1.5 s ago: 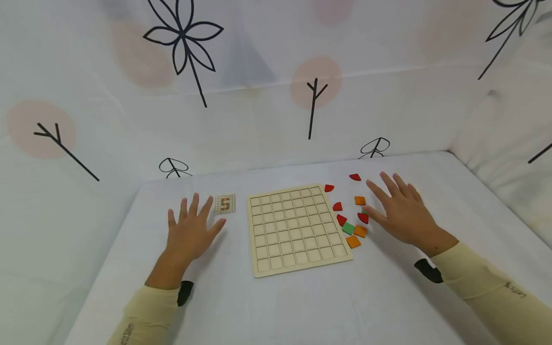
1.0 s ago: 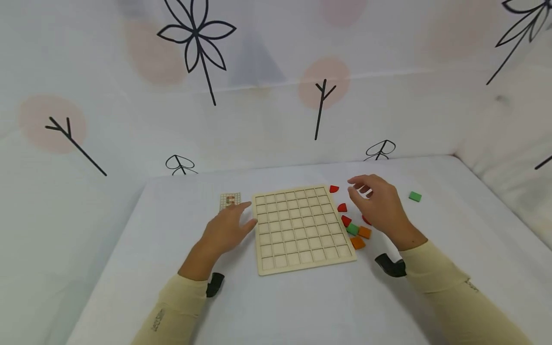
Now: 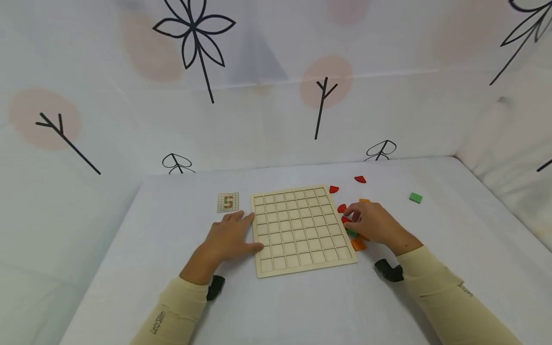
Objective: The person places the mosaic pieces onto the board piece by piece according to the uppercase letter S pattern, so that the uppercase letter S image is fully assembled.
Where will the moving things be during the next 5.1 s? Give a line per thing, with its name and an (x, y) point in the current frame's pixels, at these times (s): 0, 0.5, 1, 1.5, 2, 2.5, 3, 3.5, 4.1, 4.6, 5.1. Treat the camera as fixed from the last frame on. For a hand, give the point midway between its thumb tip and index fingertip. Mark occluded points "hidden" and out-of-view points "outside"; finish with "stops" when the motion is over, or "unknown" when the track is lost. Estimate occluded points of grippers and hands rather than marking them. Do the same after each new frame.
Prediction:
red quarter-circle mosaic piece: (345, 220) (345, 221) (346, 222) (346, 223) (347, 223) (347, 222) (341, 216) (337, 212) (321, 192) (309, 178) (311, 189)
right hand: (353, 223) (352, 225) (353, 226) (353, 227) (354, 226) (353, 225) (349, 221) (345, 216) (331, 195) (317, 178) (317, 184)

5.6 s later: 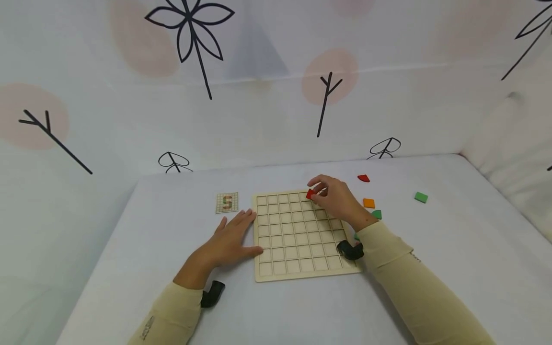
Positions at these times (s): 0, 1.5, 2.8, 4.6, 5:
red quarter-circle mosaic piece: (310, 195) (307, 205) stops
right hand: (317, 192) (317, 205) (326, 194) (375, 206) (374, 206)

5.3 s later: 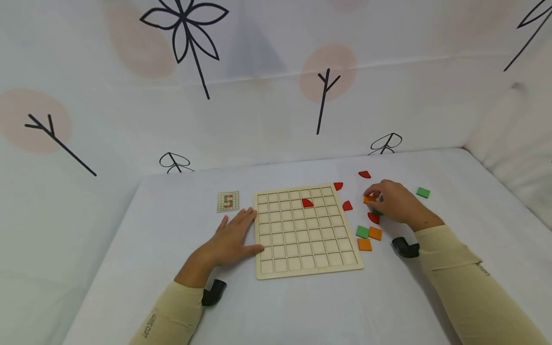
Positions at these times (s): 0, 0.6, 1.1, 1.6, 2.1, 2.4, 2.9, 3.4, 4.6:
orange square mosaic piece: (368, 199) (346, 192) (321, 190) (301, 188) (293, 192) (295, 200) stops
right hand: (374, 203) (352, 195) (327, 194) (306, 192) (298, 194) (300, 202) stops

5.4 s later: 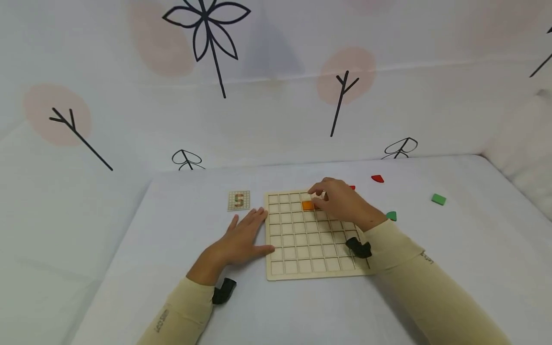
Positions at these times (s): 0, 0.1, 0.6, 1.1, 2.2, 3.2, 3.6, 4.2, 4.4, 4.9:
red quarter-circle mosaic piece: (353, 188) (353, 188) (353, 188) (353, 188) (353, 192) (358, 193) (358, 183) (348, 178) (345, 177) (343, 176)
right hand: (320, 198) (324, 196) (353, 176) (357, 182) (360, 192) (364, 194) (361, 184) (353, 178) (350, 177) (347, 175)

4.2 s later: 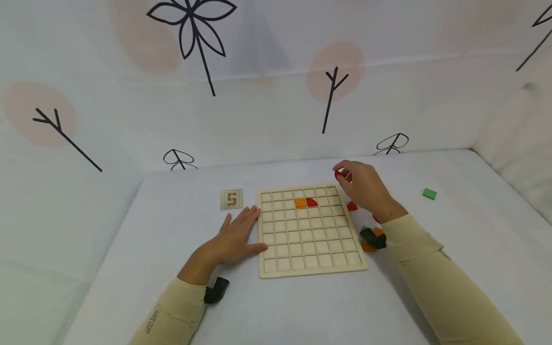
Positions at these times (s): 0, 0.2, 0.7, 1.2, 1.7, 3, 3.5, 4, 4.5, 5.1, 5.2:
red quarter-circle mosaic piece: (339, 174) (336, 174) (333, 173) (319, 166) (303, 162) (288, 200) stops
right hand: (344, 175) (342, 174) (339, 172) (327, 165) (310, 160) (297, 200) (298, 202) stops

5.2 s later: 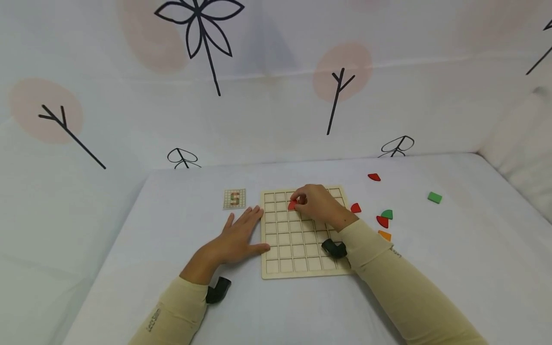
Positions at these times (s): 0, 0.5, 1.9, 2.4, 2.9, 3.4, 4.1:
right hand: (299, 205) (300, 204) (300, 196) (337, 184) (403, 189) (430, 195) (441, 198)

